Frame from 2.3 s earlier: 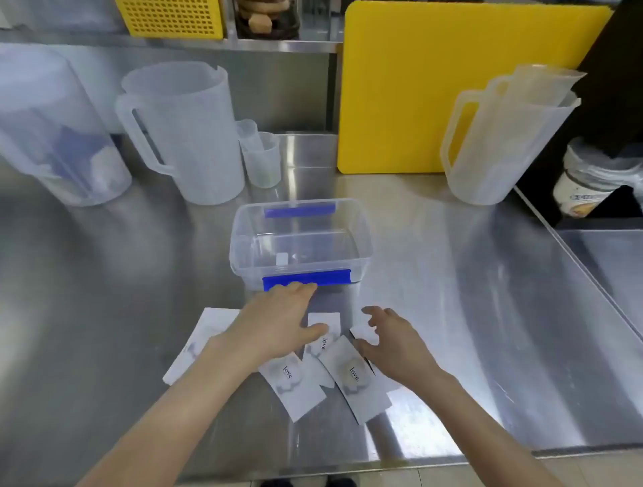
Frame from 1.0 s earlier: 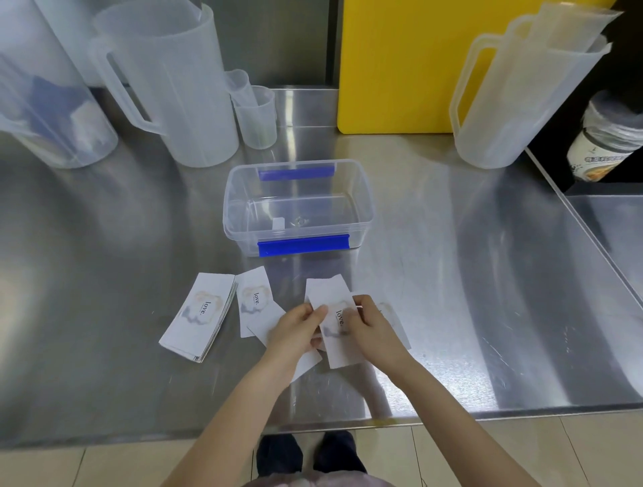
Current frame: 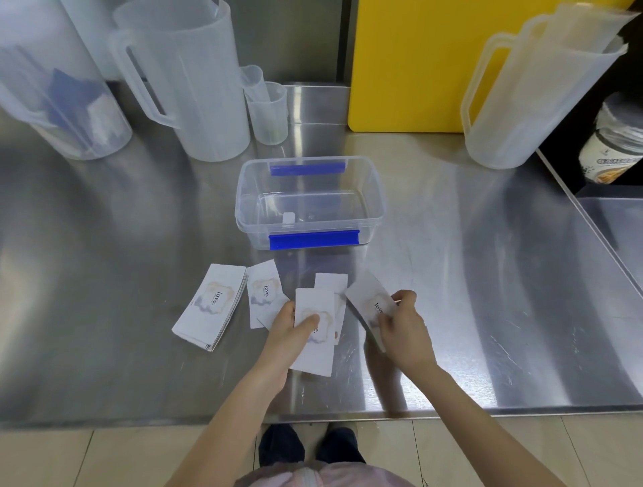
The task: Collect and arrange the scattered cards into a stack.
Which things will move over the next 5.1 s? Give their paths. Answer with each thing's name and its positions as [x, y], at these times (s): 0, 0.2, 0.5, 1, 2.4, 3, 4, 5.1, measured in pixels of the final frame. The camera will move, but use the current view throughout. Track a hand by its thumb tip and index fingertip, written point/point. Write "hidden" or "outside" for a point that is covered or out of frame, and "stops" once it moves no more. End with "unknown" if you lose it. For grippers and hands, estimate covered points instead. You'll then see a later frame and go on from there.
white love card: [314, 331] [307, 329] [285, 334] hidden hidden hidden hidden hidden
white love card: [373, 307] [352, 299] [299, 310] [268, 324] hidden hidden hidden hidden
white love card: [334, 298] [334, 298] [334, 298] [317, 306] [261, 324] [227, 346] hidden hidden
white love card: [272, 313] [272, 313] [272, 313] [272, 313] [272, 313] [292, 338] [254, 335] [238, 340]
white love card: [264, 292] [264, 292] [264, 292] [264, 292] [264, 292] [264, 292] [264, 292] [286, 290]
left hand: [315, 314]/[316, 306] [306, 312]/[310, 304] [295, 300]/[302, 290] [281, 309]/[283, 294] [265, 312]/[264, 291] [245, 327]/[242, 308] [246, 323]/[247, 302] [232, 326]/[237, 305]
right hand: [383, 312]/[389, 300] [362, 299]/[365, 285] [317, 310]/[325, 308] [327, 297]/[337, 296] [285, 322]/[280, 330] [280, 344]/[306, 319] [256, 320]/[252, 327] [293, 297]/[308, 276]

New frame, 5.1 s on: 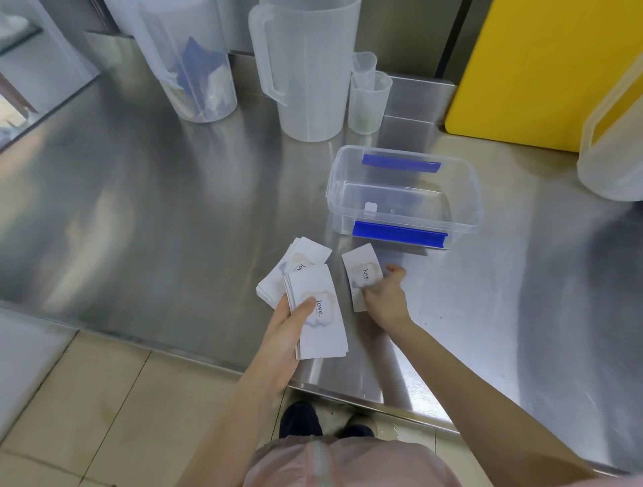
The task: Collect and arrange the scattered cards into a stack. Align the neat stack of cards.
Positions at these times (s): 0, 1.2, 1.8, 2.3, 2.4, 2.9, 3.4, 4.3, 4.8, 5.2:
stack of white love cards: [286, 269] [286, 269] [286, 269] [286, 269] [286, 269] [286, 269] [286, 269] [288, 279] [314, 279] [339, 268]
white love card: [363, 276] [374, 282] [394, 282] [392, 278] [391, 277] [389, 258] [317, 242] [297, 262] hidden hidden
left hand: [315, 297]/[319, 279] [369, 275]/[372, 260] [378, 288]/[373, 264] [369, 284]/[367, 262] [369, 282]/[365, 263] [378, 252]/[373, 240] [322, 231]/[324, 212] [312, 248]/[295, 252] [333, 254]/[318, 265] [344, 247]/[327, 250]
right hand: [367, 285]/[383, 268] [380, 305]/[376, 299] [405, 297]/[408, 260] [409, 293]/[404, 275] [413, 291]/[406, 280] [398, 285]/[396, 277] [329, 253]/[329, 260] [303, 272]/[313, 279] [329, 285]/[321, 278] [346, 274]/[351, 263]

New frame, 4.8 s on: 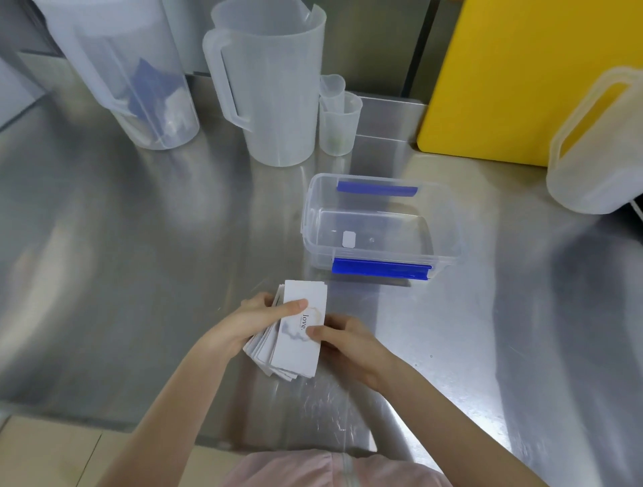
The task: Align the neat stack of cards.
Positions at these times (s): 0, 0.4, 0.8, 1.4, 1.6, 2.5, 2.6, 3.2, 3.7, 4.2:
stack of white love cards: [291, 330] [318, 316] [348, 324] [359, 328] [356, 328] [370, 328] [370, 328] [368, 319] [366, 320] [360, 321]
left hand: [310, 302]/[295, 310] [321, 295]/[304, 292] [341, 315]/[339, 301] [352, 357]/[338, 289] [359, 363]/[335, 300] [359, 355]/[328, 294] [360, 353]/[328, 293] [359, 341]/[331, 278] [362, 349]/[334, 283] [360, 351]/[331, 286]
right hand: [308, 336]/[299, 325] [326, 326]/[331, 306] [355, 347]/[351, 313] [372, 359]/[366, 293] [354, 351]/[364, 281] [419, 290]/[394, 290] [409, 290]/[384, 299] [376, 346]/[402, 291] [370, 349]/[380, 303] [367, 356]/[367, 273]

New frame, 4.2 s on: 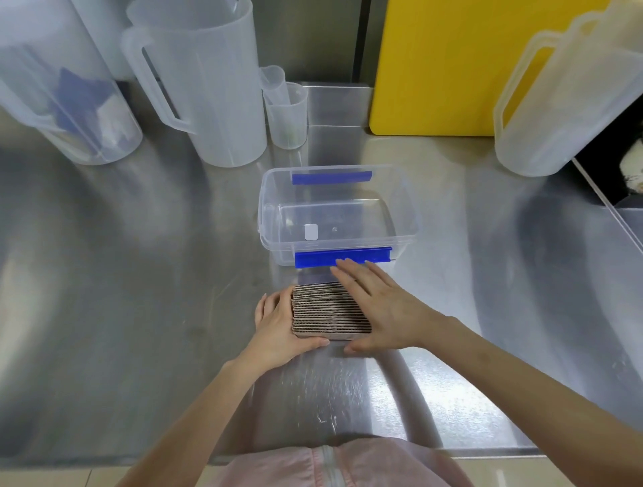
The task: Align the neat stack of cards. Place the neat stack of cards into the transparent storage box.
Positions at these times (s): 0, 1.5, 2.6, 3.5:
stack of white love cards: [330, 311] [322, 219] [287, 213] [285, 217]
left hand: [332, 341]/[299, 281] [302, 208]/[306, 200] [260, 196]/[261, 192] [258, 197]/[260, 191]
right hand: [340, 345]/[331, 263] [317, 210]/[305, 219] [283, 206]/[286, 221] [287, 187]/[285, 205]

